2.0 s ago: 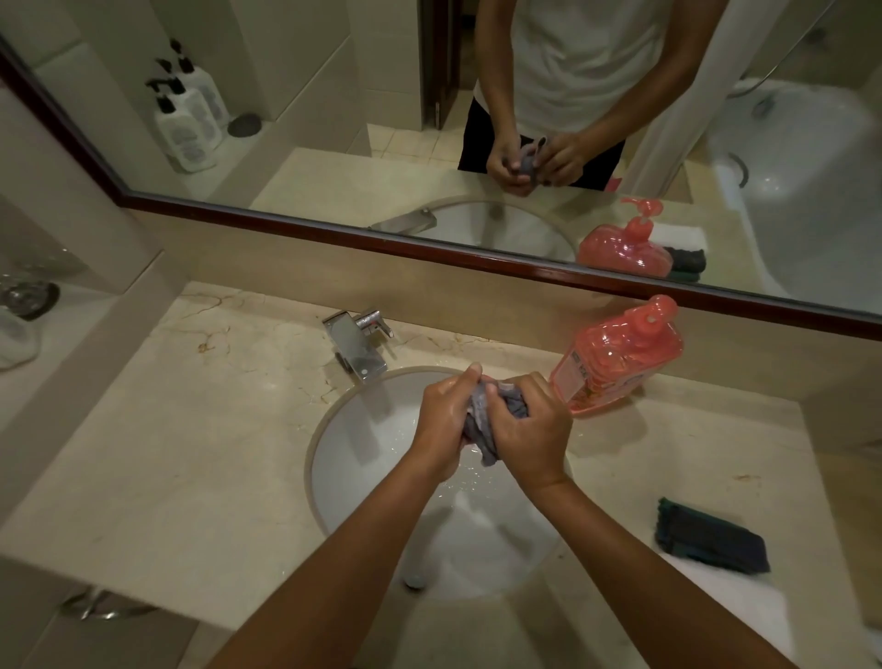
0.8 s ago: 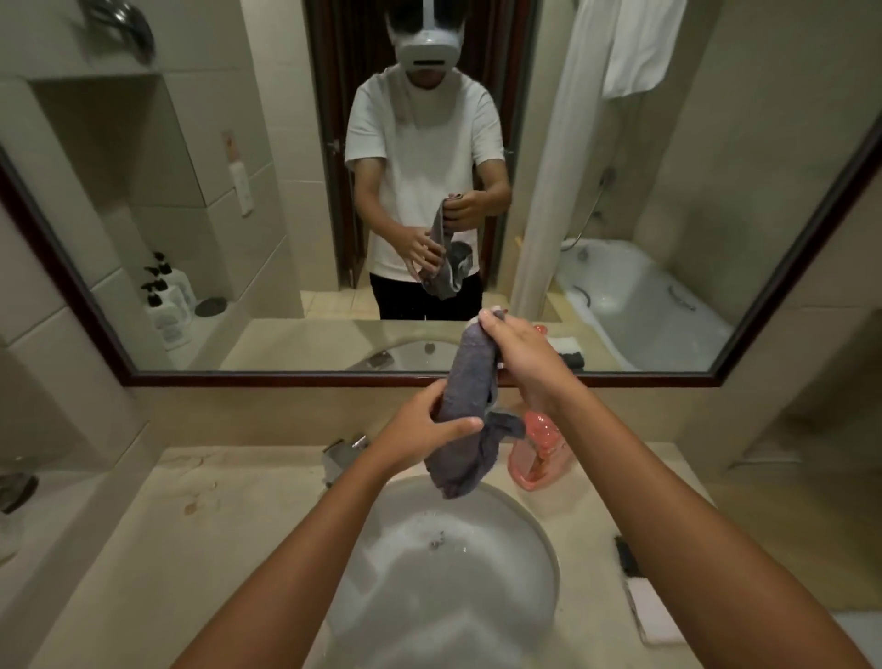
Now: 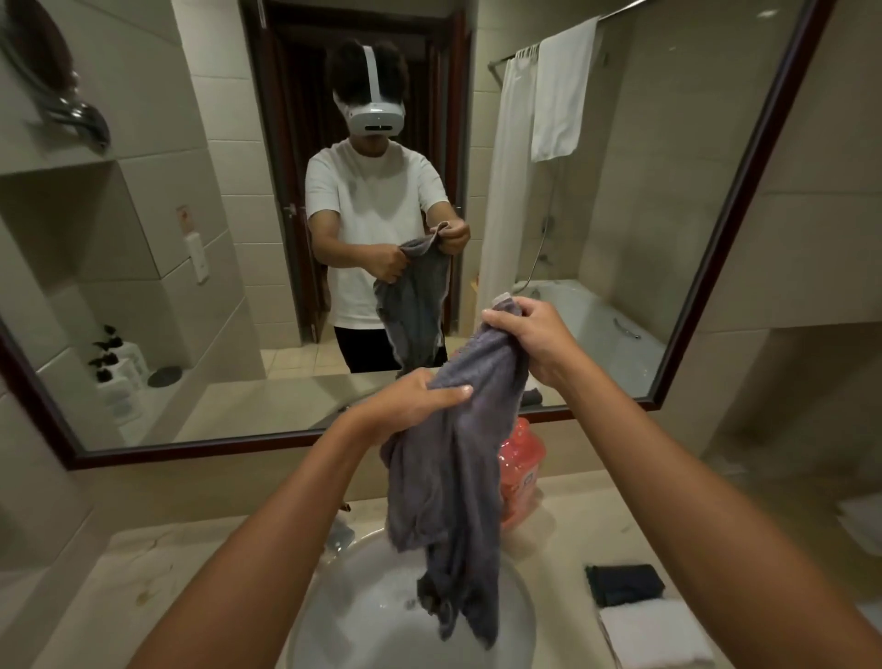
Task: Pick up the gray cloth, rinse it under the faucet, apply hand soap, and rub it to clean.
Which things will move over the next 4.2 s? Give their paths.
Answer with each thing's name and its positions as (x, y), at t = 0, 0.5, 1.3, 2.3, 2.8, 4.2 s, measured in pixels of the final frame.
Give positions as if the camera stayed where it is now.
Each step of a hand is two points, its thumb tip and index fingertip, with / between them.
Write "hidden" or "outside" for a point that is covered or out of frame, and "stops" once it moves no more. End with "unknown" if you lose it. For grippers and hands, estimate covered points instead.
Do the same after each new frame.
gray cloth: (449, 469) (464, 436) (483, 427) (479, 417) (496, 454) (493, 432)
left hand: (477, 390)/(472, 404) (462, 311)/(473, 337) (428, 381)/(473, 420) (381, 334)/(385, 350) (385, 353)/(394, 359) (376, 336)/(387, 319)
right hand: (479, 313)/(482, 314) (463, 436)/(455, 429) (485, 361)/(467, 361) (560, 363)/(575, 354) (590, 363)/(585, 342) (615, 352)/(608, 333)

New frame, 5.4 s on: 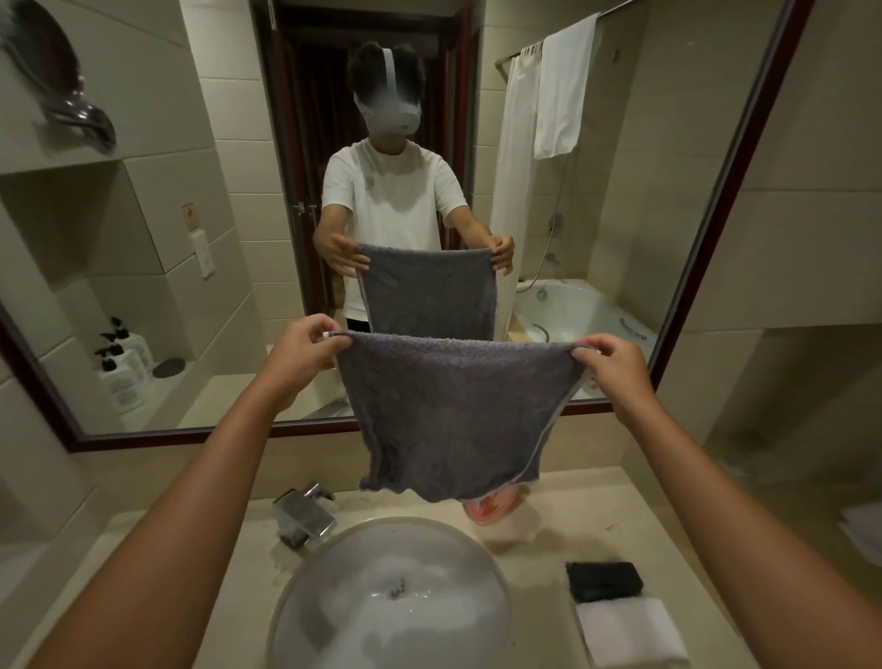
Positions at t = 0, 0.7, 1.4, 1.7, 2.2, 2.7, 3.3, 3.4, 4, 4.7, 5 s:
gray cloth: (452, 411) (466, 504) (436, 432) (427, 434) (445, 405) (474, 474) (439, 460) (444, 454) (450, 444) (447, 436) (458, 431)
left hand: (348, 338)/(345, 342) (453, 353)/(458, 370) (442, 324)/(457, 335) (424, 331)/(423, 326) (409, 336)/(410, 333) (452, 416)/(462, 406) (430, 396)/(440, 407) (428, 407)/(431, 417) (427, 405)/(429, 376) (417, 392)/(414, 394) (404, 358)/(439, 376)
right hand: (576, 352)/(572, 349) (464, 371)/(465, 375) (469, 376)/(462, 344) (478, 373)/(477, 350) (491, 336)/(488, 348) (506, 330)/(490, 348) (482, 401)/(474, 399) (480, 401)/(479, 402) (490, 394)/(507, 387) (488, 389)/(489, 399) (493, 355)/(481, 362)

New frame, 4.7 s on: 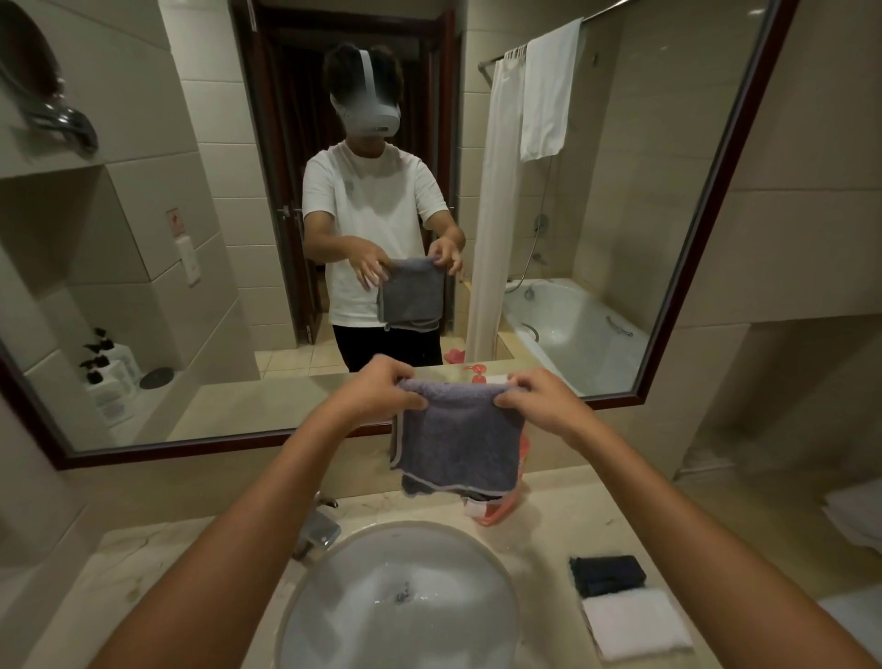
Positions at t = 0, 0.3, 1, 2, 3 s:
gray cloth: (459, 439) (471, 433) (509, 457) (701, 569) (635, 622)
left hand: (427, 395)/(423, 397) (415, 362)/(450, 379) (494, 434)/(492, 425) (672, 567)/(650, 553) (601, 592)/(590, 606)
right hand: (497, 390)/(499, 400) (503, 356)/(492, 363) (562, 460)/(590, 416) (746, 563)/(742, 562) (662, 623)/(663, 623)

